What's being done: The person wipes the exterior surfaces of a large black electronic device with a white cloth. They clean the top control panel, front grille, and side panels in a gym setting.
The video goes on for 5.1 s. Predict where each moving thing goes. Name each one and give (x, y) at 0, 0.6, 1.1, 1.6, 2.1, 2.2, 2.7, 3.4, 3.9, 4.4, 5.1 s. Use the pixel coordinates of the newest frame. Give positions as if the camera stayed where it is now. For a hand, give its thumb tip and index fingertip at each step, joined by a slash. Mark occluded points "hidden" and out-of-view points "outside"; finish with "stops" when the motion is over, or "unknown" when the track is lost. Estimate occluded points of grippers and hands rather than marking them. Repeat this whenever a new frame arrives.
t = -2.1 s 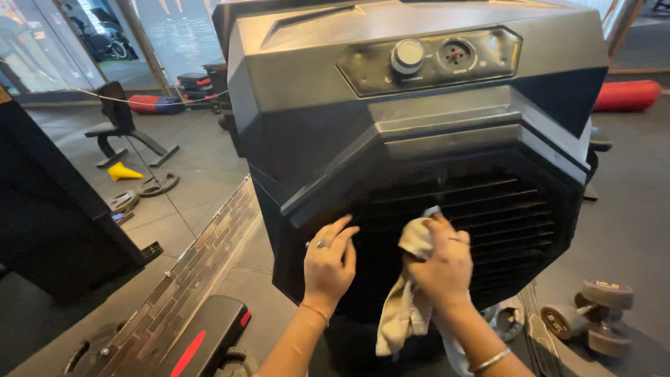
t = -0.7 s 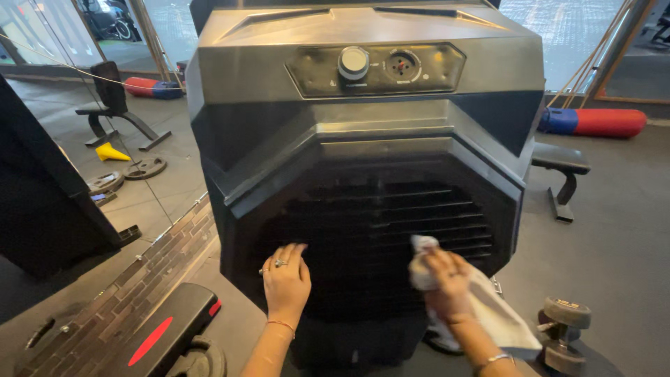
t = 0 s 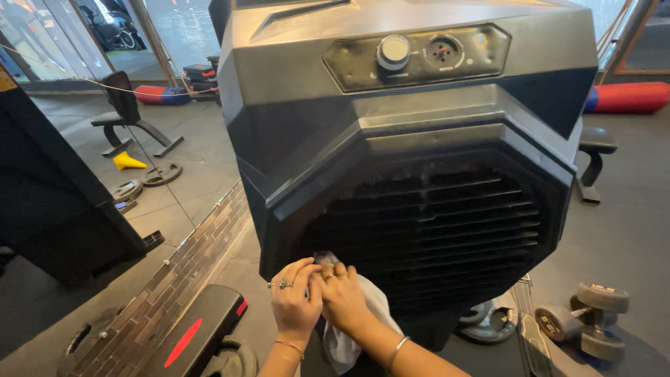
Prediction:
white cloth: (348, 333) (469, 313) (480, 320) (552, 319) (444, 328) (456, 329) (486, 327) (404, 343) (340, 342) (483, 321) (496, 313)
left hand: (312, 275)/(316, 266) (383, 270)/(386, 252) (389, 259)/(380, 248) (386, 256)/(382, 254) (386, 253)/(381, 254) (386, 254)/(381, 255) (385, 255)/(381, 254) (319, 268)/(318, 264) (305, 286)/(306, 281) (374, 301)/(371, 274) (382, 297)/(373, 269)
right hand: (323, 287)/(317, 274) (455, 283)/(446, 262) (466, 278)/(465, 251) (536, 273)/(549, 241) (433, 296)/(431, 273) (445, 289)/(445, 274) (475, 273)/(483, 254) (383, 298)/(383, 273) (318, 312)/(310, 289) (482, 292)/(485, 268) (488, 299)/(478, 274)

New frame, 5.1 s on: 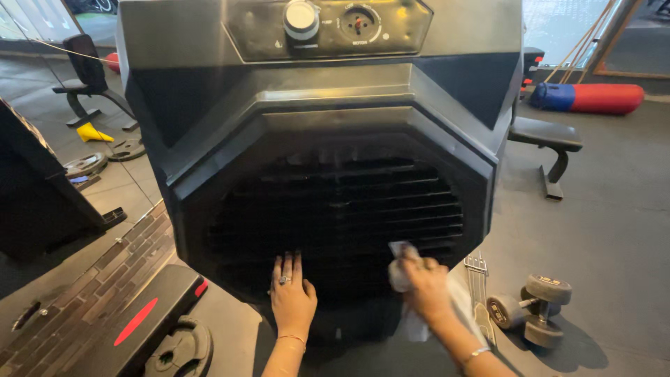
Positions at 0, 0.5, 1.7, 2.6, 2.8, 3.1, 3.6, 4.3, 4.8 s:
white cloth: (415, 298) (385, 318) (259, 327) (357, 324) (396, 317) (394, 319) (420, 320) (347, 338) (423, 323)
left hand: (303, 280)/(296, 251) (302, 283)/(300, 255) (215, 287)/(211, 258) (287, 295)/(290, 268) (289, 292)/(291, 267) (290, 289)/(293, 266) (297, 272)/(290, 264) (296, 265)/(288, 263) (316, 264)/(317, 267)
right hand: (411, 285)/(402, 260) (381, 280)/(386, 253) (240, 301)/(235, 283) (355, 302)/(349, 281) (402, 294)/(400, 264) (397, 288)/(405, 256) (412, 284)/(421, 260) (347, 303)/(349, 280) (420, 286)/(431, 262)

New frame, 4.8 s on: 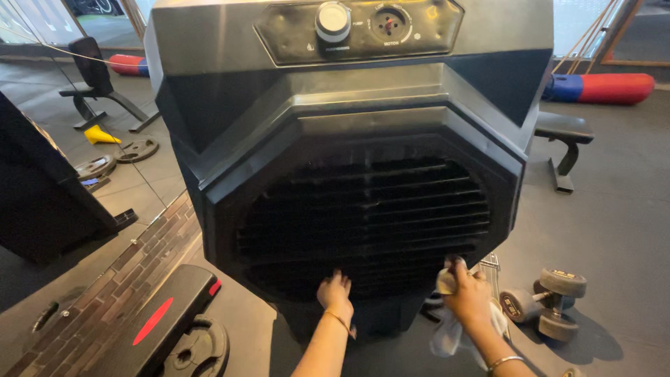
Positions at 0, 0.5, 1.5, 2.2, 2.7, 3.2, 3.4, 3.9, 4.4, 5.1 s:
white cloth: (449, 319) (403, 337) (312, 344) (410, 327) (457, 313) (402, 325) (360, 318) (407, 313) (476, 315) (361, 316)
left hand: (337, 263)/(338, 266) (329, 271)/(334, 268) (297, 282)/(295, 283) (327, 294)/(320, 279) (325, 284)/(320, 281) (322, 285)/(319, 285) (317, 290)/(318, 282) (320, 311)/(328, 287) (331, 305)/(331, 285) (362, 307)/(334, 260)
right hand: (444, 283)/(455, 259) (396, 303)/(392, 273) (291, 323)/(293, 287) (398, 305)/(386, 275) (449, 309)/(451, 279) (367, 325)/(356, 294) (336, 315)/(321, 291) (376, 308)/(358, 283) (451, 301)/(442, 270) (354, 282)/(363, 251)

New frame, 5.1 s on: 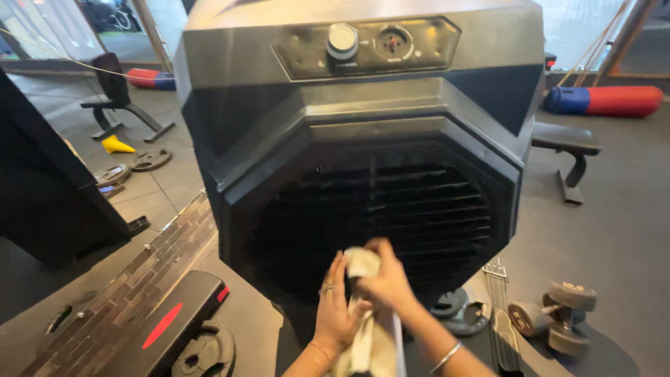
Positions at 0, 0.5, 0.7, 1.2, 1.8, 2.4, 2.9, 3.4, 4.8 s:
white cloth: (368, 309) (288, 157) (282, 132) (324, 106) (270, 142) (265, 312) (228, 177) (338, 100) (531, 173)
left hand: (370, 299)/(344, 255) (349, 136)/(335, 84) (302, 122)/(275, 67) (414, 104)/(404, 59) (300, 128)/(265, 90) (226, 266)/(233, 263) (246, 174)/(210, 155) (367, 80)/(346, 44) (324, 111)/(321, 110)
right hand: (361, 279)/(370, 250) (330, 77)/(338, 63) (367, 73)/(384, 60) (435, 64)/(433, 88) (384, 104)/(397, 108) (316, 110)/(338, 116) (312, 108)/(332, 109) (357, 100)/(400, 61) (522, 163)/(550, 152)

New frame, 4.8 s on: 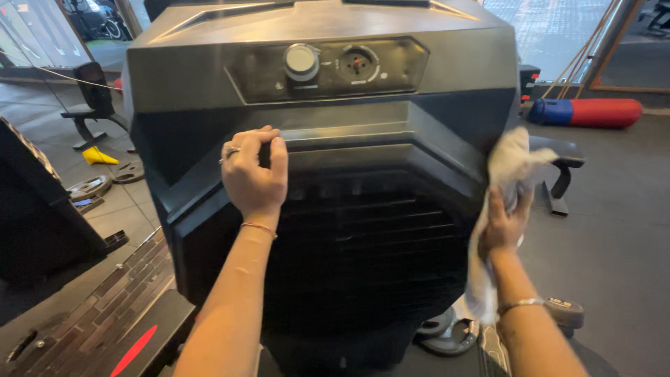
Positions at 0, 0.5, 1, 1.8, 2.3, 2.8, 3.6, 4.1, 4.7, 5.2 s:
white cloth: (502, 199) (462, 291) (450, 162) (293, 129) (394, 133) (496, 184) (363, 142) (300, 140) (435, 138) (412, 137)
left hand: (277, 140)/(275, 138) (269, 142)/(273, 135) (273, 148)/(276, 141) (252, 156)/(233, 151) (252, 162)/(242, 152) (254, 163)/(242, 152) (259, 164)/(244, 152) (258, 162)/(238, 153) (248, 164)/(239, 149) (249, 166)/(227, 142)
right hand: (493, 190)/(522, 178) (496, 265)/(502, 268) (427, 160)/(452, 121) (232, 159)/(208, 109) (353, 143)/(375, 96) (481, 185)/(511, 176) (288, 145)/(304, 103) (238, 165)/(232, 111) (411, 143)/(442, 135) (384, 127)/(430, 110)

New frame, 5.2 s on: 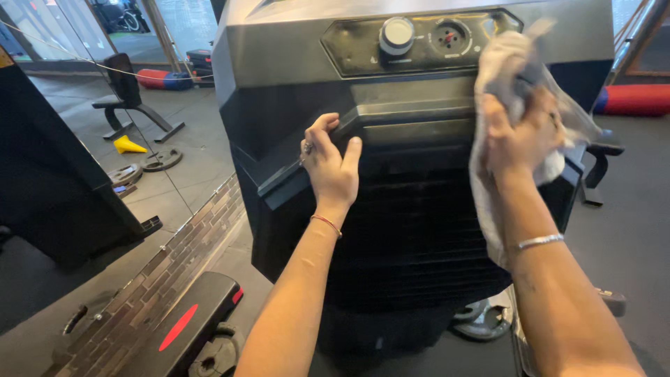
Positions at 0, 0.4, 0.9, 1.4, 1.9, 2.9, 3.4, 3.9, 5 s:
white cloth: (513, 110) (340, 142) (267, 225) (394, 113) (478, 107) (580, 164) (585, 26) (547, 20) (514, 102)
left hand: (355, 140)/(334, 117) (264, 155)/(252, 145) (242, 222)/(227, 210) (351, 174)/(334, 148) (386, 114)/(366, 107) unknown
right hand: (487, 100)/(531, 83) (290, 171)/(291, 141) (248, 258)/(230, 239) (373, 155)/(355, 95) (469, 156)/(470, 94) (577, 173)/(595, 166) (590, 22)/outside outside (516, 111)/(528, 99)

